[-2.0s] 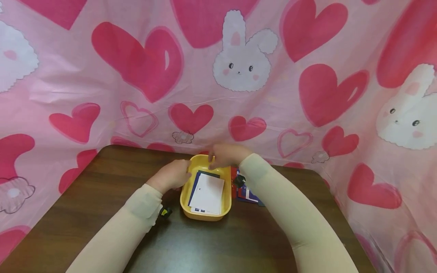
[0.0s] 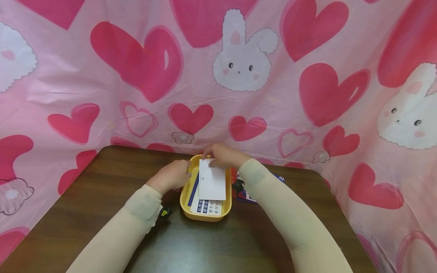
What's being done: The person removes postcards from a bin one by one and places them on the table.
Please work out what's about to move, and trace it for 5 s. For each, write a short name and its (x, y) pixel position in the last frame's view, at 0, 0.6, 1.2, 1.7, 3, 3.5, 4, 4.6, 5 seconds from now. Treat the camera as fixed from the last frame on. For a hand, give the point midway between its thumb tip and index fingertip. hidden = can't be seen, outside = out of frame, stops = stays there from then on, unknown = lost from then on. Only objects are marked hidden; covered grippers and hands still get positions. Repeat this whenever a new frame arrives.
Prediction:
plain white postcard with a small mark: (212, 180) (231, 167) (269, 168) (288, 183) (280, 191) (287, 189) stops
white postcard with blue text stripes: (207, 205) (207, 205) (207, 205) (207, 205) (207, 205) (207, 205) (207, 205) (207, 205) (213, 198)
right hand: (205, 164) (228, 148) (268, 151) (285, 168) (276, 181) (264, 168) (220, 164) (203, 180) (201, 184)

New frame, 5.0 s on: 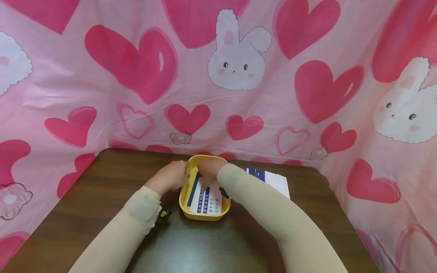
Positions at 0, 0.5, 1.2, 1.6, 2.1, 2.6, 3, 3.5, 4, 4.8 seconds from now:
white postcard with blue text stripes: (206, 196) (206, 196) (212, 183) (227, 173) (261, 167) (285, 177) (286, 185) (288, 186) (270, 182) (270, 182)
right hand: (199, 184) (200, 185) (200, 169) (220, 157) (259, 152) (279, 164) (279, 173) (278, 178) (278, 170) (238, 158)

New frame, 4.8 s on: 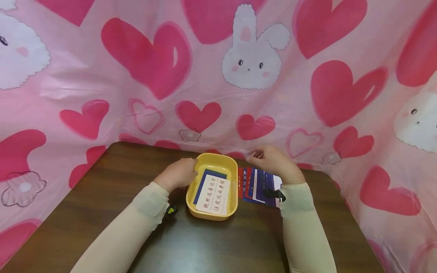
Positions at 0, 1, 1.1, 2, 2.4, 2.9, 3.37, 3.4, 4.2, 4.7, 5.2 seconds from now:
cream postcard with red calligraphy: (213, 195) (210, 195) (210, 195) (217, 181) (229, 169) (259, 165) (285, 177) (287, 179) (300, 195) stops
right hand: (248, 159) (209, 186) (209, 186) (210, 167) (226, 153) (255, 151) (281, 165) (283, 166) (294, 185) (293, 185) (290, 178)

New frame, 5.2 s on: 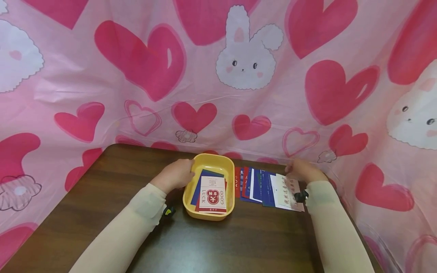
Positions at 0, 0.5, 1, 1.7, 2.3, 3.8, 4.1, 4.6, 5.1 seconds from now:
white and red GOOD LUCK postcard: (212, 195) (212, 195) (212, 195) (210, 195) (209, 192) (267, 172) (285, 180) (292, 190) (292, 193)
right hand: (286, 177) (246, 159) (212, 170) (202, 185) (204, 181) (267, 156) (282, 165) (290, 178) (288, 183)

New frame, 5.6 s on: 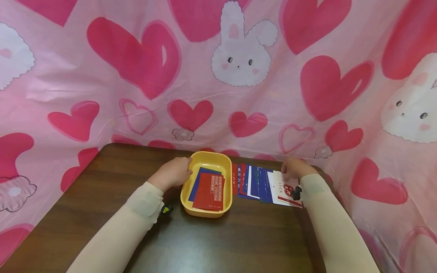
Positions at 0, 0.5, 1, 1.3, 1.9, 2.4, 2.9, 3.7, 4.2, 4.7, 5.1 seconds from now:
red postcard with boxed white text: (209, 192) (209, 192) (209, 192) (209, 192) (208, 194) (208, 193) (208, 189) (230, 165) (268, 168) (294, 184) (294, 189)
right hand: (285, 179) (261, 160) (220, 159) (207, 171) (203, 184) (204, 182) (204, 177) (225, 146) (265, 151) (290, 169) (291, 179)

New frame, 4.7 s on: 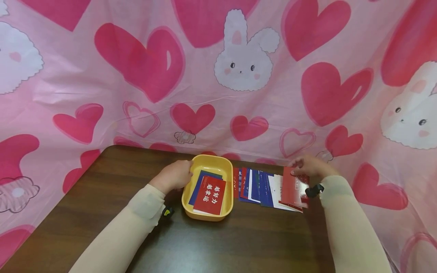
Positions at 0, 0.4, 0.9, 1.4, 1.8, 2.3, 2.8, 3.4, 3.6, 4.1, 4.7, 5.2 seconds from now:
red postcard with boxed white text: (294, 188) (295, 193) (294, 195) stops
red postcard with large white characters: (210, 196) (210, 196) (210, 196) (210, 196) (210, 196) (210, 196) (208, 196) (208, 193) (210, 190) (226, 176) (271, 176) (297, 189)
right hand: (291, 173) (292, 182) (292, 185) (272, 166) (232, 163) (208, 179) (205, 185) (207, 179) (209, 175) (220, 159) (268, 159) (291, 173)

